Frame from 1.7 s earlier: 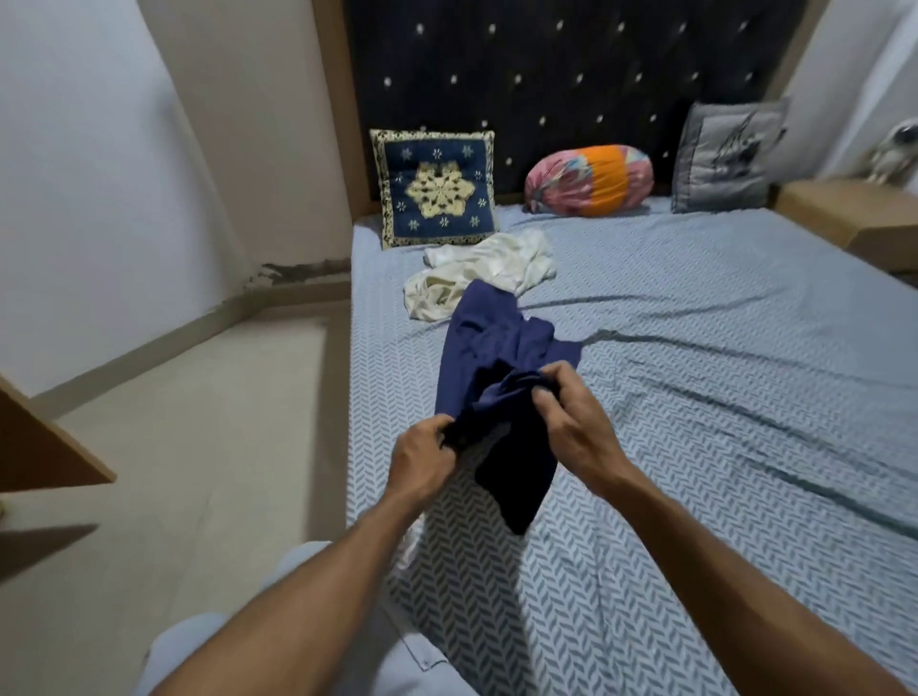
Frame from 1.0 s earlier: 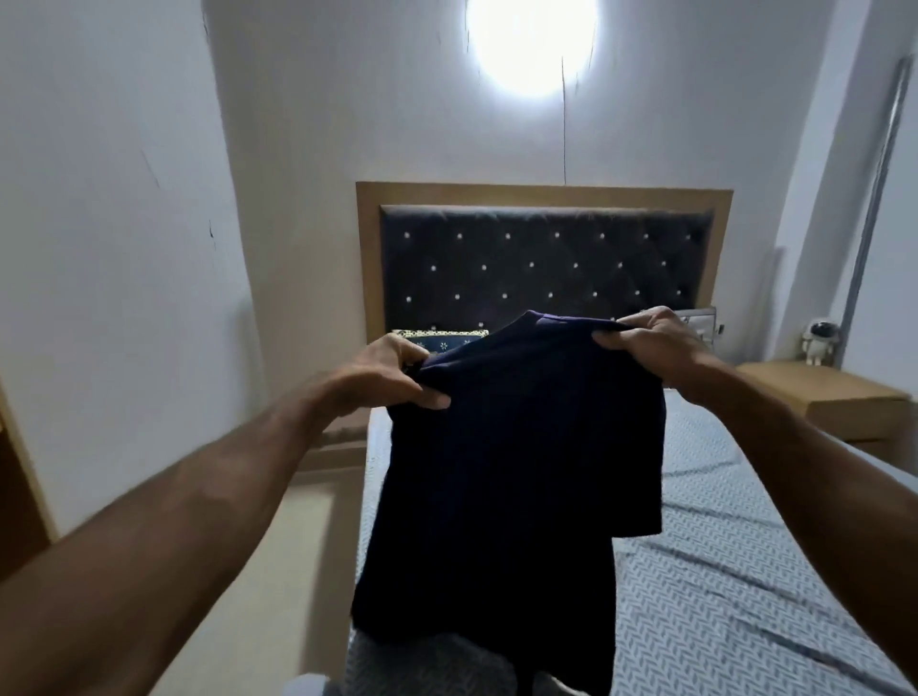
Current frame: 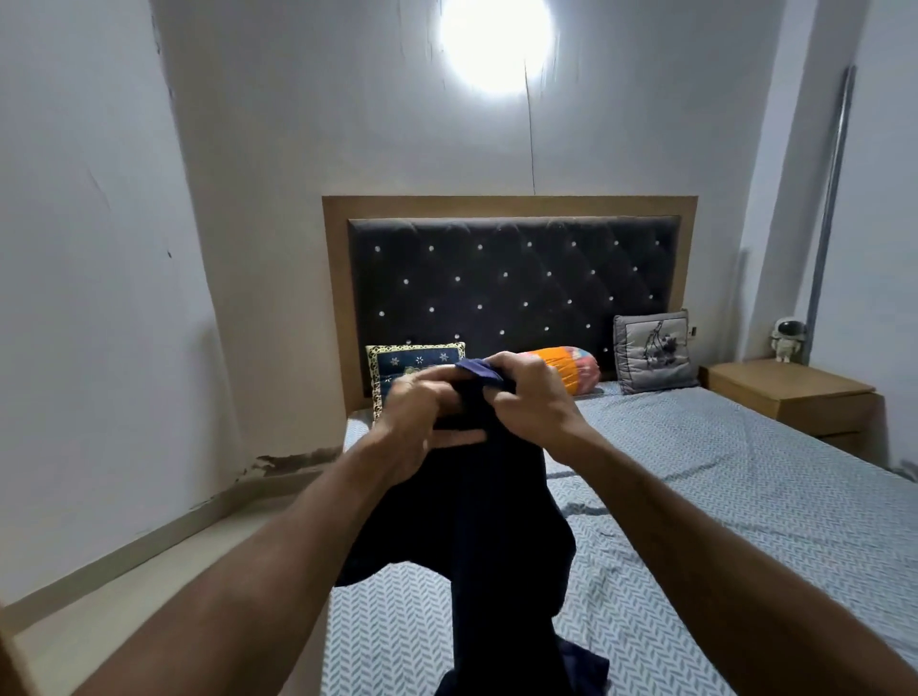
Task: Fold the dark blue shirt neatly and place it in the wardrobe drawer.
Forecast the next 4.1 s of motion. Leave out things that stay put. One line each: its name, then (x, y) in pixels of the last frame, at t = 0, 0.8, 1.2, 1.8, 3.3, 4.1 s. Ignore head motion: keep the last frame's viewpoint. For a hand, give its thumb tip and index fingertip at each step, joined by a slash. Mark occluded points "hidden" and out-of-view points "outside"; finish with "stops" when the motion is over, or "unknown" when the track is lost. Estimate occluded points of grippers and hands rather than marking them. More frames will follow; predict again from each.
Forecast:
dark blue T-shirt: (495, 538) (499, 539) (506, 548) (468, 583) (573, 578) (629, 575)
left hand: (458, 395)/(482, 379) (432, 410)/(428, 387) (388, 385)/(397, 377) (380, 442)/(366, 434) (476, 527)/(488, 514) (494, 499)/(498, 477)
right hand: (488, 391)/(474, 373) (577, 357)/(566, 371) (545, 402)/(551, 391) (545, 413)/(556, 409) (555, 430)/(529, 415) (622, 420)/(619, 422)

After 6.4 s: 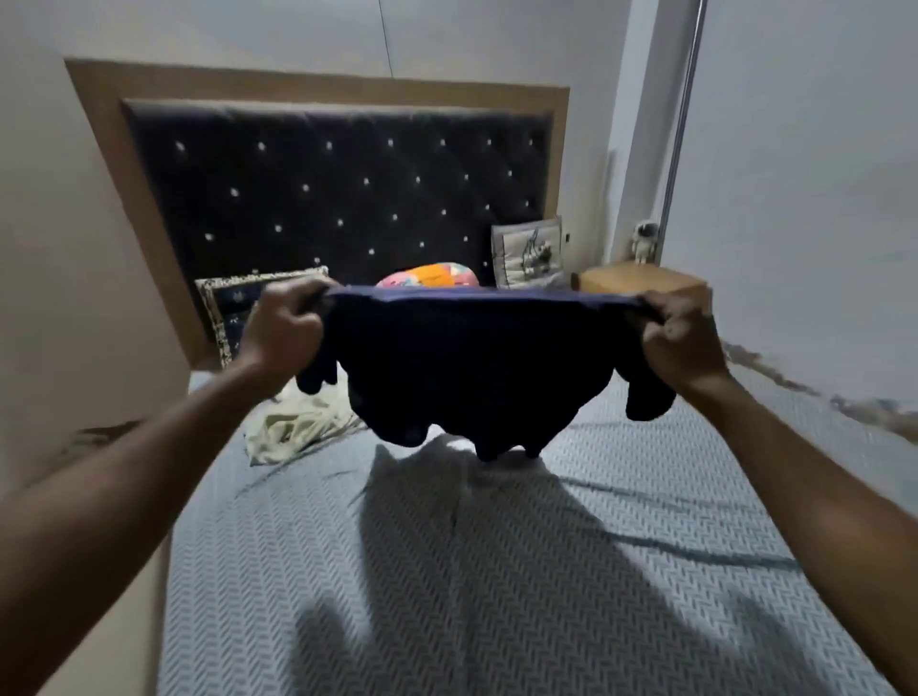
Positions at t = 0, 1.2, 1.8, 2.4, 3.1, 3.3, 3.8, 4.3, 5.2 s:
dark blue T-shirt: (485, 366) (467, 688) (462, 657) (469, 654) (496, 666) (485, 679) outside (434, 693) outside
left hand: (312, 323)/(344, 309) outside outside outside outside outside outside outside outside
right hand: (630, 312)/(612, 304) outside (678, 695)/outside outside outside/(638, 673) outside outside outside (231, 655)/(220, 657)

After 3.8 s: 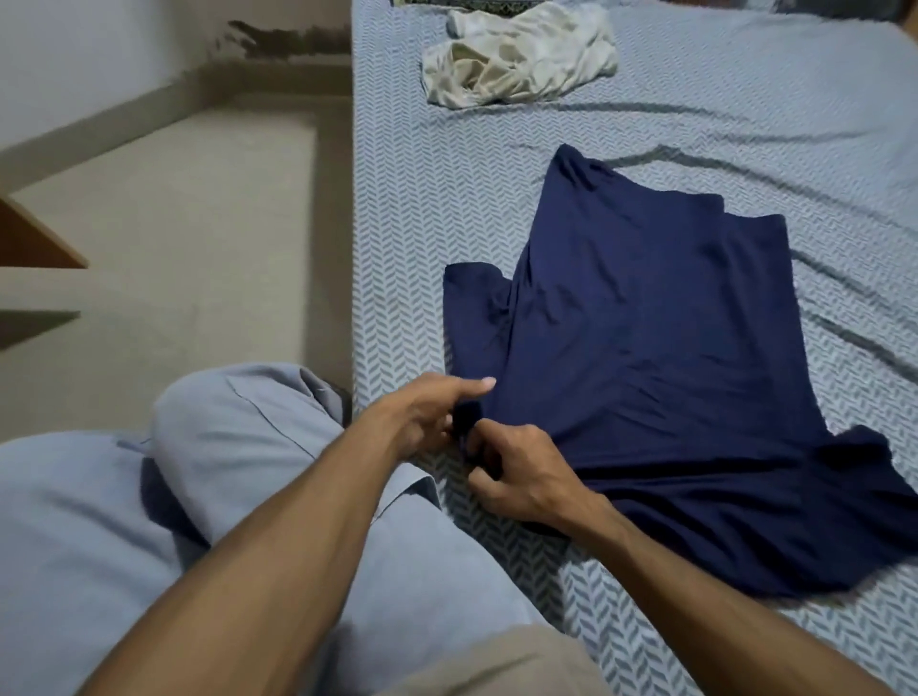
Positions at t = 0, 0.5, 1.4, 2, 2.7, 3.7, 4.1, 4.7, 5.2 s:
dark blue T-shirt: (660, 380) (638, 362) (597, 376) (593, 386) (611, 353) (584, 338) (580, 334) (626, 357) (658, 342)
left hand: (493, 385)/(482, 405) (429, 306)/(418, 302) (415, 290)/(413, 286) (379, 294)/(377, 272) (517, 279)/(504, 279) (486, 266)/(486, 268) (488, 268)/(485, 267) (502, 260)/(495, 279) (766, 227)/(756, 217)
right hand: (478, 472)/(473, 454) (470, 456)/(473, 448) (441, 257)/(431, 254) (436, 267)/(432, 275) (565, 190)/(557, 187) (572, 134)/(581, 121) (546, 143)/(558, 133) (799, 249)/(798, 258) (820, 293)/(812, 294)

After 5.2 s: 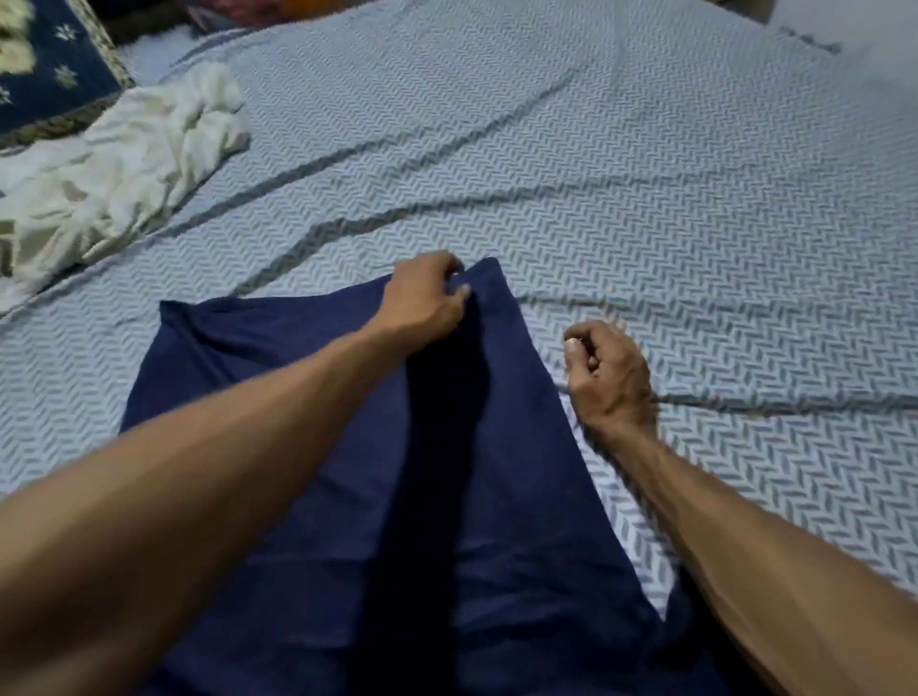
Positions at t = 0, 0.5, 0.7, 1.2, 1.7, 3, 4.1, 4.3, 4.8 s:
dark blue T-shirt: (402, 531) (433, 520) (448, 518) (375, 581) (308, 690) outside outside outside outside
left hand: (467, 288)/(458, 273) (533, 252)/(533, 238) (533, 265)/(528, 251) (429, 573)/(426, 504) outside outside outside outside outside
right hand: (575, 344)/(569, 347) (542, 370)/(575, 383) (560, 370)/(577, 374) (554, 375)/(564, 361) (748, 642)/(802, 641) outside outside outside outside

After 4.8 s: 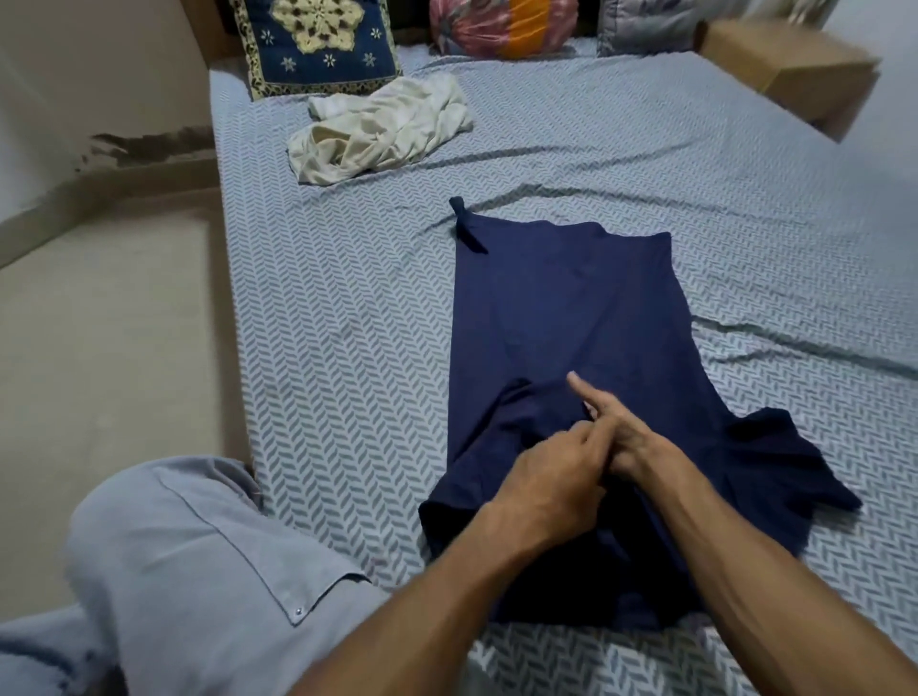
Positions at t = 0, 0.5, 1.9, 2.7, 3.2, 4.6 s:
dark blue T-shirt: (588, 409) (586, 424) (576, 404) (584, 406) (586, 411) (601, 423)
left hand: (586, 492)/(604, 430) (438, 528)/(443, 504) (519, 387)/(513, 393) (521, 385)/(518, 389) (540, 396)/(540, 398) (435, 560)/(452, 523)
right hand: (562, 376)/(554, 414) (564, 404)/(561, 398) (490, 244)/(497, 243) (528, 244)/(550, 241) (543, 252)/(557, 243) (606, 438)/(615, 427)

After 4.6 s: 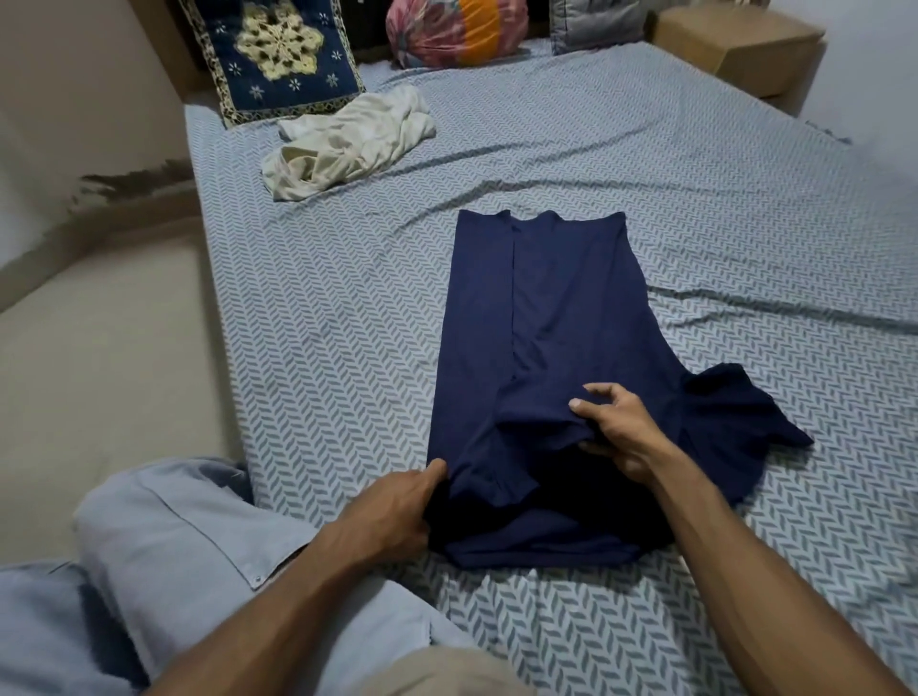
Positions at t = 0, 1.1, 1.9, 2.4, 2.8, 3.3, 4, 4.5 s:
dark blue T-shirt: (559, 387) (552, 389) (532, 373) (522, 375) (526, 382) stops
left hand: (415, 523)/(429, 490) (567, 487)/(556, 447) (499, 410)/(492, 403) (475, 437)/(451, 443) (545, 375)/(536, 367) (531, 375)/(524, 375) (529, 372)/(517, 372) (495, 403)/(479, 383)
right hand: (567, 402)/(577, 392) (746, 393)/(758, 397) (590, 469)/(571, 432) (554, 500)/(543, 471) (560, 302)/(555, 299) (576, 248)/(590, 233) (546, 235)/(543, 220) (566, 432)/(580, 391)

